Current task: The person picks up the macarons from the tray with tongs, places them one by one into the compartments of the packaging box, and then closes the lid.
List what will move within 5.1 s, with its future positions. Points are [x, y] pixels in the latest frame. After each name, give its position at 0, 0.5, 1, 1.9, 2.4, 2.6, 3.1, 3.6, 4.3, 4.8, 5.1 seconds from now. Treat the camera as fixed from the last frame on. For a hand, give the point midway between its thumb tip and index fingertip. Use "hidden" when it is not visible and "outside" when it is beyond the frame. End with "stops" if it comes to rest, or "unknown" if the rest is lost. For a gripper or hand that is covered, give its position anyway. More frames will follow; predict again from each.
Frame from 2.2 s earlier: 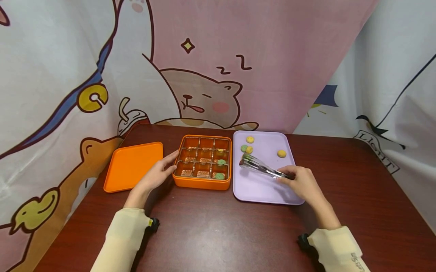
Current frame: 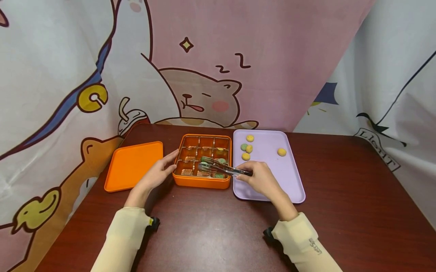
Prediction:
metal tongs: [226, 168] [225, 168] [228, 163] [245, 160] [254, 160] [257, 160] [259, 161] stops
green macaron: [204, 162] [203, 164] [200, 176] stops
right hand: [241, 174] [240, 174] [244, 171] [261, 168] [269, 170] [271, 169] [274, 170] stops

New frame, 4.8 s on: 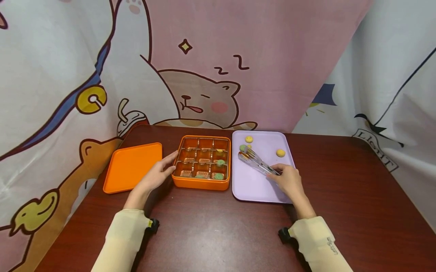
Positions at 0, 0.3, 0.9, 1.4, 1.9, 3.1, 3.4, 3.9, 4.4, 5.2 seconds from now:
metal tongs: [260, 163] [260, 163] [260, 162] [257, 158] [253, 155] [229, 157] [226, 158] [224, 159] [223, 159] [227, 158]
yellow macaron: [245, 156] [245, 154] [246, 153] [243, 149] [236, 145] [211, 148] [208, 150] [206, 152] [204, 162] [204, 162]
right hand: [274, 172] [275, 172] [275, 171] [273, 168] [268, 164] [243, 164] [240, 164] [238, 165] [237, 166] [242, 165]

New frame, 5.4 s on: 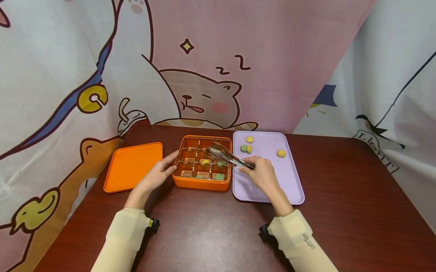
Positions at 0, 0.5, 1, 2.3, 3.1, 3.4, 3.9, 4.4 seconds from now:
metal tongs: [230, 157] [236, 157] [248, 155] [265, 155] stops
right hand: [245, 165] [252, 165] [261, 164] [278, 164] stops

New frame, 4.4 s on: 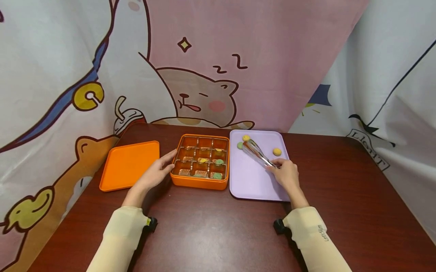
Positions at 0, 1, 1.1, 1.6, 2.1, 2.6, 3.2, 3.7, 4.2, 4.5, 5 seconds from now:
metal tongs: [260, 154] [241, 146] [237, 145] [225, 146] [227, 145] [245, 145] [255, 147] [255, 149] stops
yellow macaron: [247, 144] [225, 137] [221, 137] [209, 141] [204, 146] stops
left hand: [180, 158] [186, 163] [186, 164] unknown
right hand: [274, 165] [256, 155] [253, 154] [240, 153] [241, 153] [259, 152] [270, 156] [269, 158] stops

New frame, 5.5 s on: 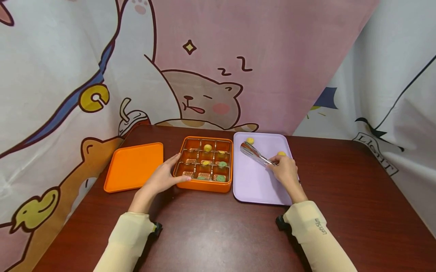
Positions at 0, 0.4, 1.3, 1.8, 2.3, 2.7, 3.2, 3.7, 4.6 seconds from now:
metal tongs: [258, 155] [258, 153] [255, 152] [251, 154] [243, 156] [234, 157] [225, 158] [213, 162] [205, 168]
green macaron: [245, 147] [245, 145] [242, 145] [238, 146] [229, 149] [219, 150] [208, 152] [196, 156] [187, 166]
right hand: [274, 163] [274, 163] [273, 161] [268, 163] [260, 164] [251, 165] [241, 167] [230, 169] [221, 173]

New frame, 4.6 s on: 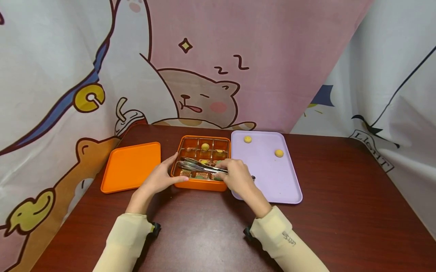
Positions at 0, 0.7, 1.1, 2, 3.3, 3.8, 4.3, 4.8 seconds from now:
metal tongs: [203, 167] [223, 158] [251, 155] [287, 158] [290, 161] [289, 160] [284, 158] [276, 156]
green macaron: [185, 165] [184, 175] stops
yellow macaron: [279, 153] [279, 153] [279, 153] [279, 153] [279, 152] [278, 150] [272, 148] [262, 146]
right hand: [219, 172] [239, 166] [267, 165] [303, 166] [306, 169] [306, 169] [300, 168] [293, 166]

